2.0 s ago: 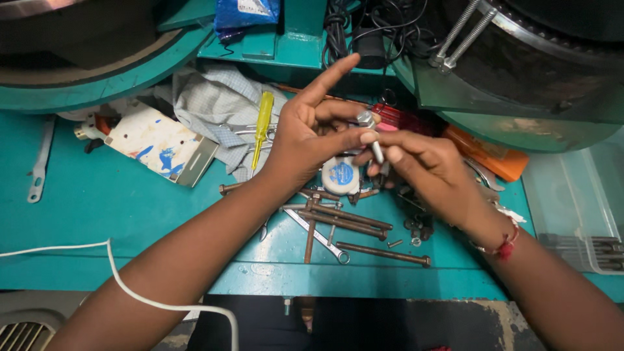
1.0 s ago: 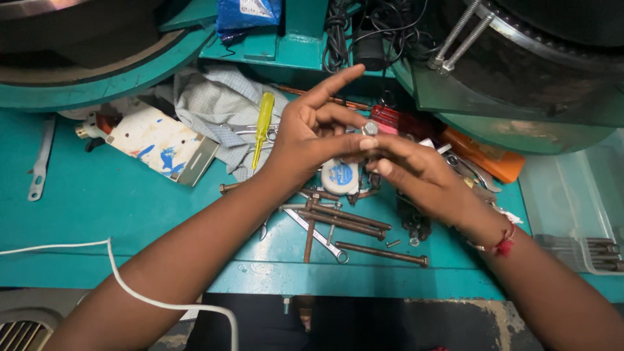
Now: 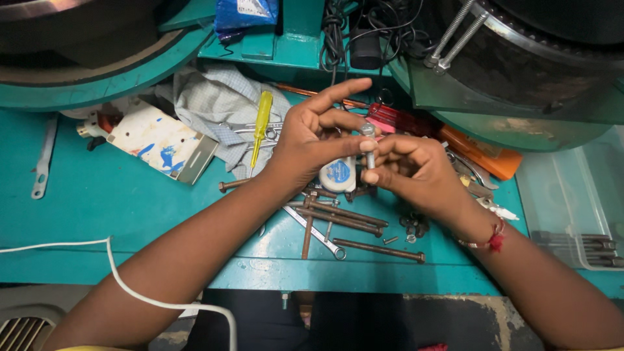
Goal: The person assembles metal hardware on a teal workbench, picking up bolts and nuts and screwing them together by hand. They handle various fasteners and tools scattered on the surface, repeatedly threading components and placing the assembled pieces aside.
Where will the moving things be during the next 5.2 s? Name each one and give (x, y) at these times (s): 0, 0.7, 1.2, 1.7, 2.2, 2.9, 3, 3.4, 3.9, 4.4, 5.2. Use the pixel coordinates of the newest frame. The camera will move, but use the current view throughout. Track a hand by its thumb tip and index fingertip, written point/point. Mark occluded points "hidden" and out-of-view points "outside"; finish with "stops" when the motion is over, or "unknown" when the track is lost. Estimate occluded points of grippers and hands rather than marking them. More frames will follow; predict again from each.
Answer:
silver hex bolt with nut: (370, 149) (370, 152) (371, 151) (369, 154) (370, 149) (371, 151) (374, 150) (378, 146) (410, 142) (522, 79) (472, 90)
left hand: (367, 146)/(366, 82) (365, 144)/(380, 100) (365, 145)/(380, 103) (365, 145)/(380, 108) (364, 142)/(371, 113) (368, 149)/(372, 115) (368, 149)/(371, 120) (371, 142)/(374, 122) (375, 148)/(384, 117) (367, 124)/(387, 131) (389, 155)/(393, 148)
right hand: (370, 177)/(366, 164) (374, 177)/(359, 176) (370, 179)/(358, 176) (369, 182)/(356, 176) (364, 176)/(358, 167) (371, 167)/(373, 188) (370, 165)/(374, 185) (372, 157)/(371, 172) (401, 145)/(410, 138) (516, 93)/(535, 92) (478, 89)/(478, 94)

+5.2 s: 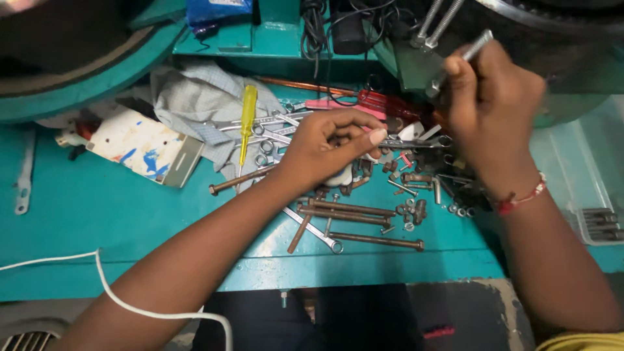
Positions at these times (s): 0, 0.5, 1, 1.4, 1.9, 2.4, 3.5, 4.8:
silver hex bolt with nut: (460, 62) (561, 55) (502, 75) (537, 64) (500, 59) (516, 61) (513, 35) (453, 28)
left hand: (380, 139)/(383, 132) (380, 143)/(384, 135) (381, 155)/(386, 139) (385, 158)/(390, 120) (387, 157)/(386, 101) (383, 153)/(383, 98) (383, 157)/(385, 141) (379, 162)/(384, 147)
right hand: (467, 61)/(467, 66) (538, 49)/(536, 41) (491, 63)/(499, 74) (518, 46)/(520, 58) (496, 50)/(493, 50) (503, 47)/(491, 56) (514, 46)/(541, 14) (495, 60)/(496, 24)

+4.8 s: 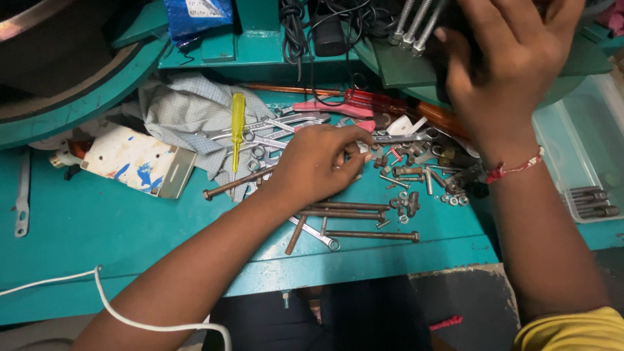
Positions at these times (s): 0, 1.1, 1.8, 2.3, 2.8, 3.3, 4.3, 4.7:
long silver bolt: hidden hidden (281, 198) (281, 198) (281, 198) (281, 198) (301, 197) (310, 195)
long rusty bolt: (349, 206) (349, 206) (349, 206) (349, 206) (327, 191) (368, 198) (372, 193) (372, 193)
long rusty hex bolt: (340, 214) (340, 214) (340, 214) (340, 214) (327, 210) (333, 212) stops
medium rusty bolt: (299, 227) (299, 227) (299, 227) (299, 227) (299, 227) (295, 223) (314, 213) (314, 213)
left hand: (365, 158)/(369, 143) (361, 145)/(367, 129) (333, 98)/(352, 111) (332, 111)/(338, 128) (323, 104)/(334, 124) (304, 197)/(279, 182) (302, 199)/(293, 202) (297, 197)/(300, 196)
right hand: (471, 49)/(467, 12) (440, 88)/(434, 70) (381, 160)/(372, 150) (379, 214)/(396, 195) (373, 179)/(367, 172) (401, 192)/(415, 187) (443, 178)/(447, 162) (449, 197)/(457, 181)

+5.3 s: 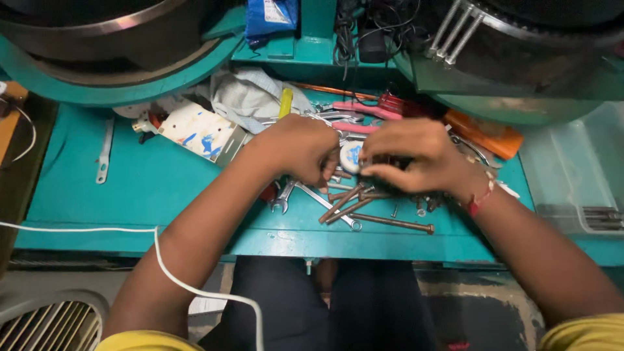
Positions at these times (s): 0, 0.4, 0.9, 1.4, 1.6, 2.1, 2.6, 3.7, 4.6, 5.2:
long silver bolt: (338, 185) (331, 182) (325, 181) (349, 129) (357, 118) (358, 123) (345, 131) (354, 128) (358, 132) (361, 131)
small steel hex nut: (363, 165) (375, 142) (369, 150) (367, 141) (374, 126) (380, 120) (372, 128) stops
left hand: (316, 188)/(322, 178) (313, 183)/(316, 171) (305, 186)/(305, 176) (328, 152)/(330, 144) (339, 129)/(340, 127) (337, 130)/(357, 123) (352, 136)/(361, 126) (349, 120)/(360, 115) (351, 134)/(356, 137) (352, 134)/(350, 140)
right hand: (368, 172)/(367, 154) (381, 150)/(377, 129) (375, 157)/(372, 134) (373, 145)/(373, 132) (373, 135)/(379, 120) (375, 127)/(382, 113) (370, 134)/(372, 121) (388, 123)/(377, 125) (372, 141)/(378, 130) (372, 135)/(375, 133)

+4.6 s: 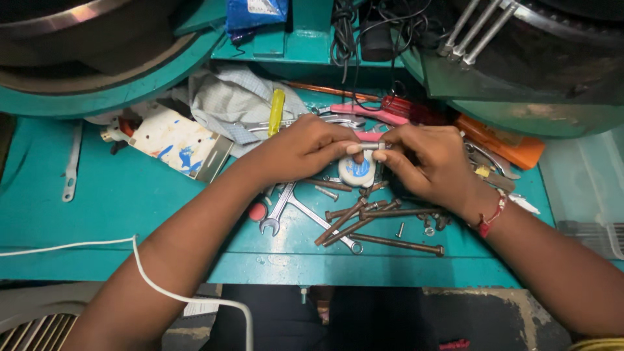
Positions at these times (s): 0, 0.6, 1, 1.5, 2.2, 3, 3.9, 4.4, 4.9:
long silver bolt: (364, 146) (367, 145) (371, 146) (361, 149) (298, 97) (337, 139) (333, 169) (332, 171) (331, 175)
small steel hex nut: (381, 145) (381, 142) (376, 144) (373, 150) (382, 162) hidden hidden hidden hidden
dark hex nut: hidden hidden hidden hidden hidden hidden (496, 221) (524, 228) (501, 228)
left hand: (356, 149)/(361, 151) (357, 149)/(354, 154) (365, 148)/(360, 145) (359, 143)/(352, 162) (270, 66)/(310, 101) (341, 120)/(340, 144) (350, 194)/(354, 173) stops
right hand: (379, 157)/(385, 145) (379, 151)/(382, 147) (380, 147)/(373, 148) (387, 160)/(376, 154) (389, 176)/(376, 150) (560, 236)/(550, 211) (501, 228)/(504, 210) (528, 222)/(541, 207) (500, 233)/(507, 219)

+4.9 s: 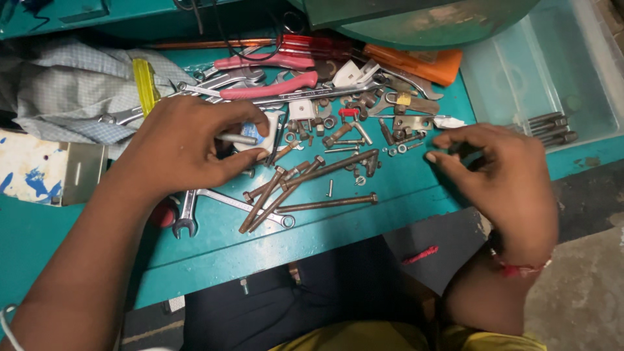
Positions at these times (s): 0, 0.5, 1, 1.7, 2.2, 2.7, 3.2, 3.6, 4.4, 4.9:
long silver bolt: (234, 138) (248, 131) (273, 159) (279, 174) (280, 174) (261, 148) (280, 185) (267, 176) (257, 140) (214, 100)
small silver hex nut: (402, 149) (398, 146) (330, 155) (316, 172) (319, 167) (399, 122) hidden hidden hidden hidden
long rusty bolt: (330, 169) (330, 169) (330, 169) (330, 169) (330, 169) (330, 169) (330, 169) (323, 197) (334, 163) (339, 177)
short rusty bolt with nut: (337, 135) (337, 135) (337, 135) (337, 135) (337, 135) (337, 135) (337, 135) (337, 135) (337, 110) (338, 91)
left hand: (261, 155)/(260, 132) (264, 146)/(268, 121) (290, 174)/(302, 151) (291, 188)/(309, 160) (295, 188)/(312, 162) (276, 156)/(282, 136) (278, 193)/(280, 180) (278, 189)/(280, 177) (265, 148)/(263, 131) (239, 90)/(239, 105)
right hand: (435, 156)/(441, 138) (404, 152)/(404, 143) (328, 161)/(340, 147) (318, 173)/(333, 156) (321, 167)/(329, 153) (419, 127)/(407, 116) (355, 186)/(355, 149) (365, 197)/(362, 184) (337, 153)/(322, 127) (312, 102)/(304, 93)

